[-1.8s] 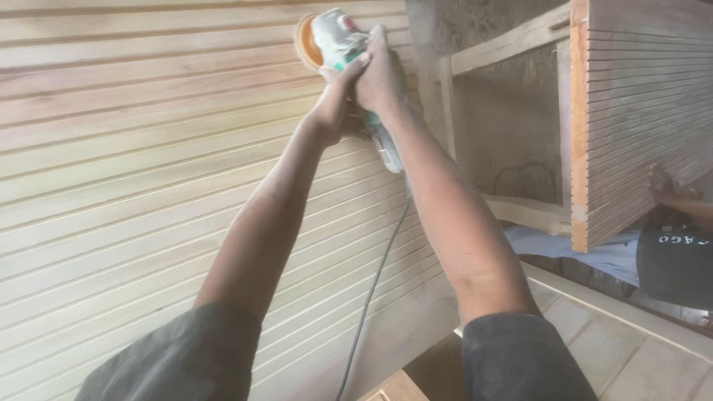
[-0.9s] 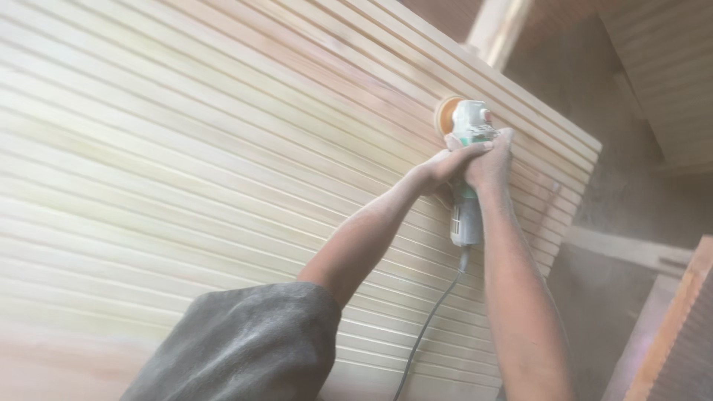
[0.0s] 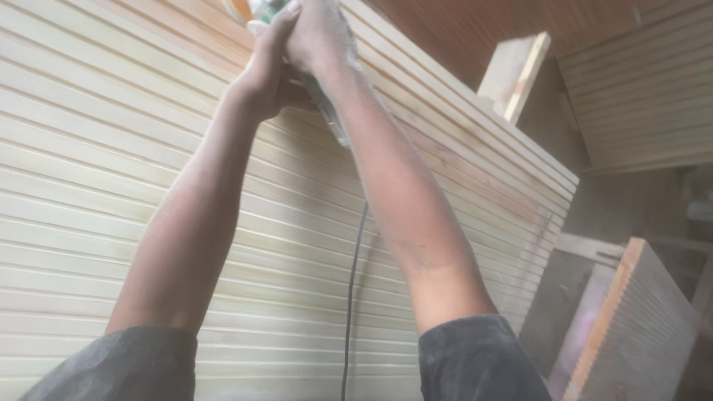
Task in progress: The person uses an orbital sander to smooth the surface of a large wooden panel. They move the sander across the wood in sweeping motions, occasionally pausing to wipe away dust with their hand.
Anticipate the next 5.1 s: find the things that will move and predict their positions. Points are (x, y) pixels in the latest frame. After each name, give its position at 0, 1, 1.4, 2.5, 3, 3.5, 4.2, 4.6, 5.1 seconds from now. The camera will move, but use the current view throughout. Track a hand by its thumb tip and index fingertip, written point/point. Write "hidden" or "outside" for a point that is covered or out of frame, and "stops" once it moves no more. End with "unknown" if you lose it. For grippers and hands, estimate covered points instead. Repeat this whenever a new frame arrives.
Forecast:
teal and grey electric sander with orange disc: (292, 39) (515, 154) (576, 198) (335, 18) outside (473, 83) (545, 152) (544, 180) (474, 69)
left hand: (291, 12)/(305, 44) (545, 156)/(520, 150) (617, 195)/(576, 183) (341, 1)/(336, 15) outside (500, 72)/(472, 78) (596, 134)/(555, 137) (608, 161)/(566, 155) (504, 40)/(471, 34)
right hand: (277, 33)/(291, 27) (499, 147)/(535, 142) (555, 180)/(592, 185) (305, 14)/outside outside (451, 72)/(489, 44) (531, 124)/(571, 126) (539, 148)/(571, 159) (444, 37)/(492, 38)

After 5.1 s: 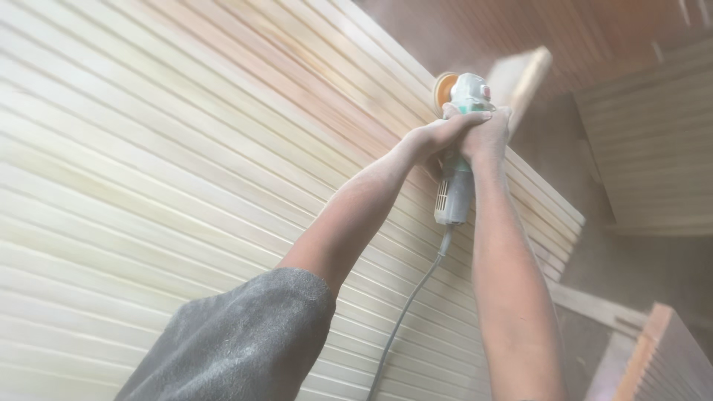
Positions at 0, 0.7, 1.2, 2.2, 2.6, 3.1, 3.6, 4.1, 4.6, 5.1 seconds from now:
teal and grey electric sander with orange disc: (463, 131) (301, 34) (369, 75) (544, 231) (497, 219) (413, 146) (311, 92) (402, 167) (491, 239) (436, 234)
left hand: (484, 110)/(462, 107) outside/(306, 38) (372, 56)/(366, 69) (338, 154)/(340, 107) (220, 183)/(219, 138) (73, 140)/(21, 83) (222, 216)/(192, 167) (309, 224)/(287, 171) (347, 245)/(343, 190) (296, 277)/(302, 237)
right hand: (437, 107)/(478, 110) (273, 11)/outside (350, 59)/(391, 49) (539, 201)/(573, 217) (494, 194)/(530, 209) (402, 123)/(441, 122) (284, 79)/(333, 58) (382, 154)/(425, 148) (488, 220)/(518, 228) (429, 216)/(464, 221)

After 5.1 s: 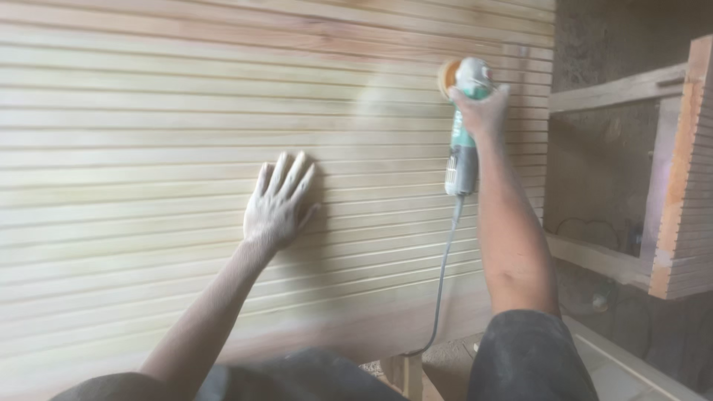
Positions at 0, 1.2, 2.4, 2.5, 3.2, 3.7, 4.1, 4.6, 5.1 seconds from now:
teal and grey electric sander with orange disc: (466, 114) (429, 335) (301, 307) (290, 318) (357, 334) (422, 315) (454, 305) (359, 318) (236, 345)
left hand: (317, 205)/(310, 164) (152, 284)/(143, 249) (306, 312)/(314, 303) (301, 324)/(307, 305) (372, 351)/(373, 331) (436, 334)/(426, 317) (475, 314)/(450, 298) (371, 334)/(382, 314) (245, 365)/(272, 336)
right hand: (452, 95)/(499, 88) (445, 324)/(452, 318) (279, 314)/(315, 291) (271, 327)/(307, 303) (336, 339)/(371, 319) (401, 320)/(433, 306) (439, 294)/(467, 293) (334, 329)/(372, 308) (208, 371)/(246, 327)

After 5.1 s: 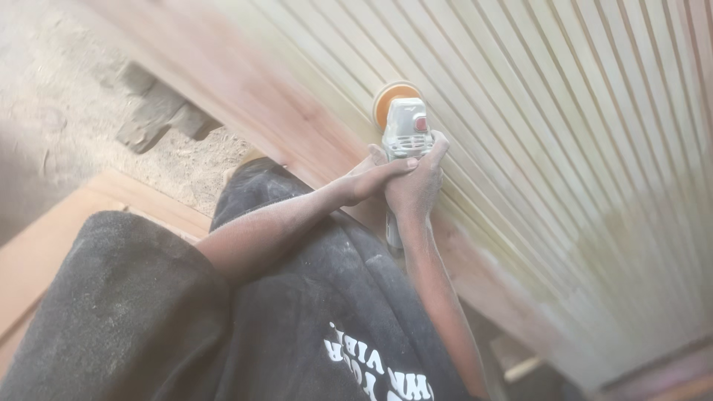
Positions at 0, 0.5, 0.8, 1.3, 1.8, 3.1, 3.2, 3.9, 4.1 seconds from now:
teal and grey electric sander with orange disc: (405, 148) (324, 120) (279, 91) (191, 4) outside (403, 159) (373, 137) outside (263, 27)
left hand: (416, 170)/(427, 166) (330, 130)/(351, 119) (287, 107)/(312, 94) (191, 10)/(234, 13) outside (417, 171)/(414, 168) (383, 142)/(387, 134) outside (258, 20)/(298, 17)
right hand: (371, 153)/(426, 139) (289, 127)/(339, 102) (241, 104)/(290, 74) (148, 15)/outside outside (389, 143)/(427, 154) (353, 118)/(399, 123) outside (272, 36)/(292, 11)

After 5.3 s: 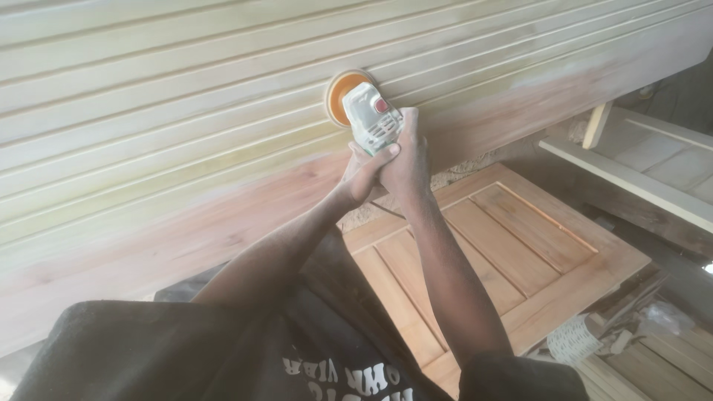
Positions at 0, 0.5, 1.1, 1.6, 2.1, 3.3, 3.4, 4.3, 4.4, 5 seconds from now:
teal and grey electric sander with orange disc: (375, 134) (459, 118) (408, 101) (187, 144) (17, 191) (182, 157) (201, 152) (325, 132) (348, 138) (444, 87)
left hand: (394, 153)/(395, 129) (482, 124)/(467, 110) (424, 107)/(416, 92) (192, 149)/(212, 117) (19, 201)/(67, 162) (190, 167)/(202, 129) (217, 163)/(227, 128) (343, 153)/(351, 129) (366, 152)/(372, 125) (475, 91)/(455, 79)
right hand: (352, 150)/(395, 118) (436, 113)/(473, 101) (379, 102)/(420, 82) (159, 165)/(187, 122) outside/(5, 172) (163, 176)/(189, 137) (186, 172)/(213, 133) (299, 150)/(343, 123) (320, 149)/(364, 123) (430, 75)/(463, 65)

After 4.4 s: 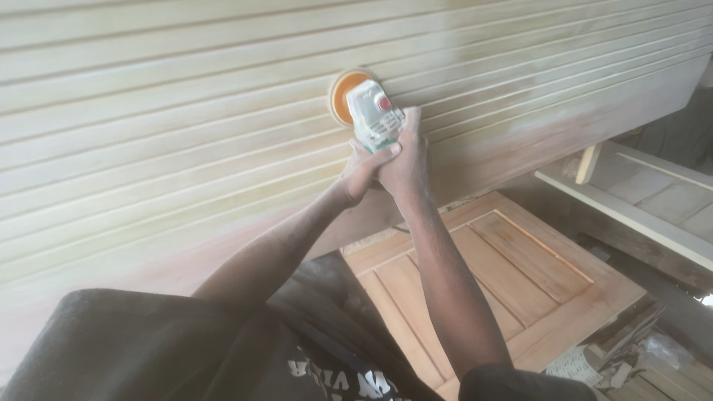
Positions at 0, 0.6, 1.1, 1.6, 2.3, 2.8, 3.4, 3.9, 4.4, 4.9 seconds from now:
teal and grey electric sander with orange disc: (378, 130) (469, 82) (375, 106) (185, 173) outside outside (264, 178) (349, 159) (390, 148) (453, 120)
left hand: (397, 144)/(399, 120) (505, 83)/(479, 75) (392, 100)/(389, 83) (195, 177)/(218, 152) outside/(3, 233) outside (276, 190)/(293, 158) (369, 176)/(366, 142) (417, 164)/(409, 134) (474, 131)/(462, 103)
right hand: (351, 141)/(395, 114) (454, 71)/(486, 62) (347, 105)/(388, 81) (156, 207)/(176, 154) outside outside (258, 187)/(270, 151) (330, 176)/(360, 137) (369, 165)/(404, 128) (429, 131)/(468, 101)

